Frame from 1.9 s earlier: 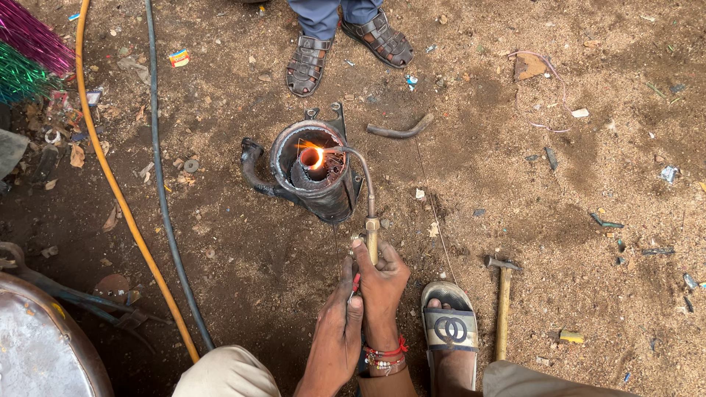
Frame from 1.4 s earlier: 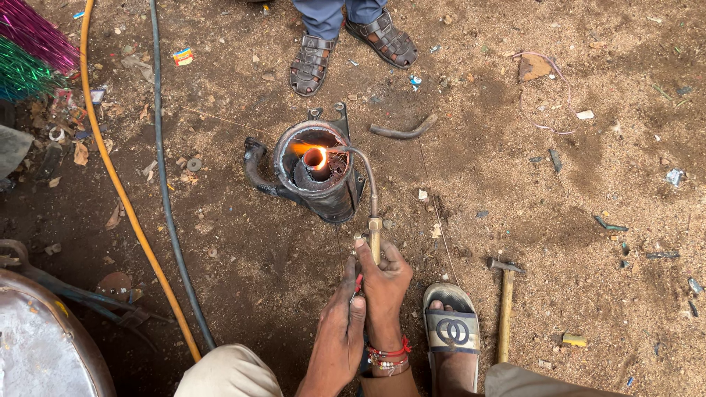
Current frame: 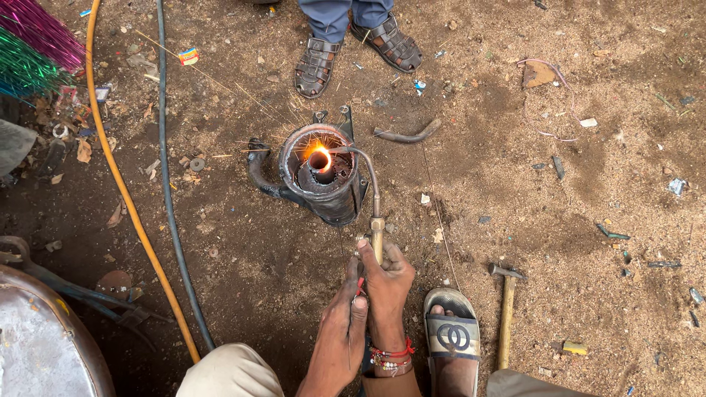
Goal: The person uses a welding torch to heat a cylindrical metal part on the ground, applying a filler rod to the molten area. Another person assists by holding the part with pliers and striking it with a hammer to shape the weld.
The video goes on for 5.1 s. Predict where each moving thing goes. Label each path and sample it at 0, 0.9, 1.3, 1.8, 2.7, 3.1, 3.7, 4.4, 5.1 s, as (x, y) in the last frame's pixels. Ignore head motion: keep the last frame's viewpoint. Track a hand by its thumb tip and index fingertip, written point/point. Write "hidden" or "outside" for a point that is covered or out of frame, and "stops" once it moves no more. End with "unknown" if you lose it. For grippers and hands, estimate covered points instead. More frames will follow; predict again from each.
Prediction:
brass gas welding torch with hoses: (377, 229) (395, 242) (385, 241) stops
left hand: (361, 294)/(353, 260) (357, 297)/(359, 267) (354, 312)/(358, 296) (350, 337)/(357, 309) (354, 340)/(353, 317) (352, 339)/(351, 327) (350, 341)/(352, 325) (349, 340)/(354, 310) (346, 340)/(350, 315)
right hand: (363, 244)/(364, 243) (377, 257)/(385, 246) (366, 257)/(369, 255) (366, 255)/(369, 255) stops

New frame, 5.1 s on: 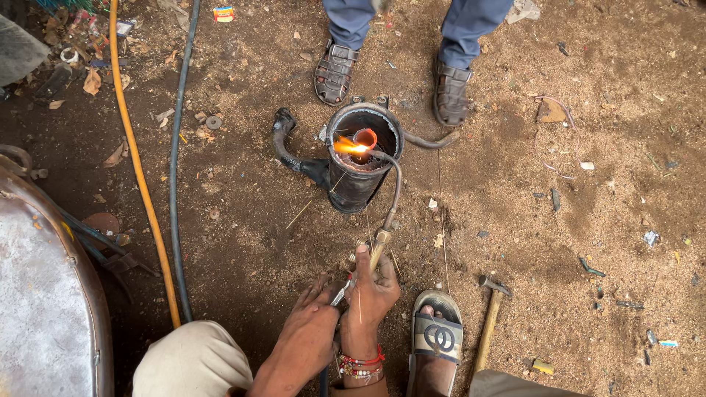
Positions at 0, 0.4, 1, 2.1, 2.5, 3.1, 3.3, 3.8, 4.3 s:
brass gas welding torch with hoses: (383, 238) (380, 240) (413, 231) (472, 244) (453, 185) (390, 174) (392, 171) (407, 172) (405, 188)
thin filler rod: hidden hidden (345, 371) (293, 298) (286, 288) stops
left hand: (327, 335)/(334, 310) (333, 336)/(340, 295) (379, 351)/(383, 328) (326, 339)/(332, 334) (321, 350)/(330, 341) (323, 345)/(331, 337) stops
right hand: (362, 249)/(364, 250) (360, 251)/(363, 250) (384, 289)/(373, 300) (491, 296)/(493, 312) (465, 244)/(479, 275) (407, 224)/(421, 252) (408, 221)/(421, 248) (422, 216)/(441, 241) (430, 229)/(447, 235)

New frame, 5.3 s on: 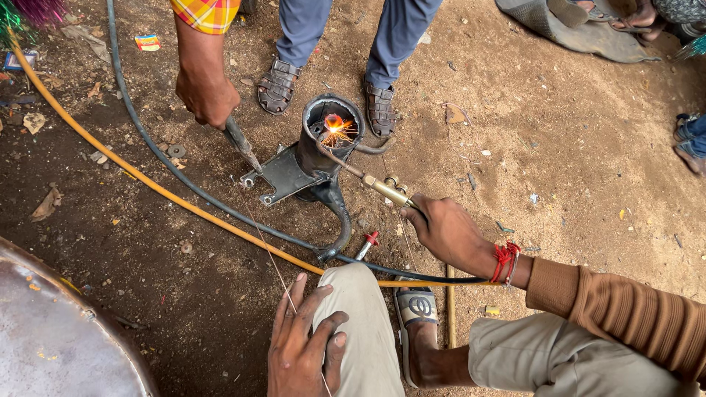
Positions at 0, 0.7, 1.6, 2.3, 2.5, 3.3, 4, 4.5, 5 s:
brass gas welding torch with hoses: (376, 184) (374, 184) (378, 185) (381, 188) (381, 187) (382, 188) (383, 187) (385, 187) (407, 188)
thin filler rod: (286, 289) (283, 287) (282, 288) (281, 288) (281, 287) (277, 284) (273, 282) (272, 281) (274, 288)
right hand: (405, 210)/(418, 215) (404, 209)/(417, 216) (408, 210)/(421, 214) (410, 209)/(425, 211) (412, 209)/(427, 212) (414, 209)/(428, 210) (414, 207)/(428, 208) (420, 206)/(432, 206) (432, 220)/(441, 225)

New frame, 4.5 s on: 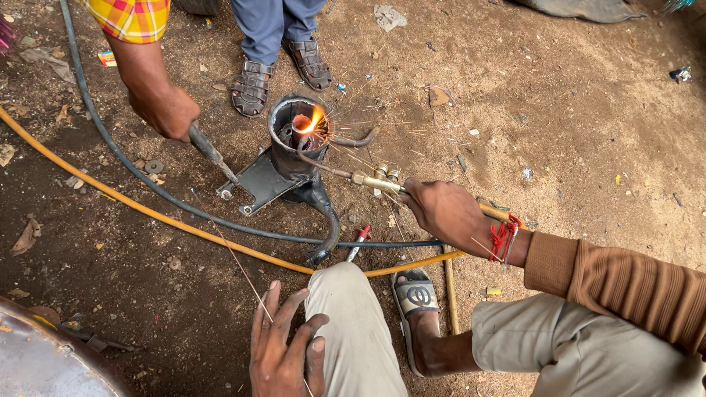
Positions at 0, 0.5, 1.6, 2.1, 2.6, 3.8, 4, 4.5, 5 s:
brass gas welding torch with hoses: (366, 181) (389, 180) (357, 216) (350, 217) (347, 217) (347, 214) stops
thin filler rod: (255, 290) (257, 297) (231, 314) (227, 309) (223, 307) (217, 309) stops
left hand: (314, 331)/(319, 325) (311, 330)/(318, 320) (291, 337)/(288, 325) (293, 336)/(292, 323) (292, 340)/(289, 327) (288, 341)/(283, 330) stops
right hand: (403, 198)/(417, 196) (416, 212)/(427, 215) (349, 250)/(339, 272) (345, 247)/(334, 270) stops

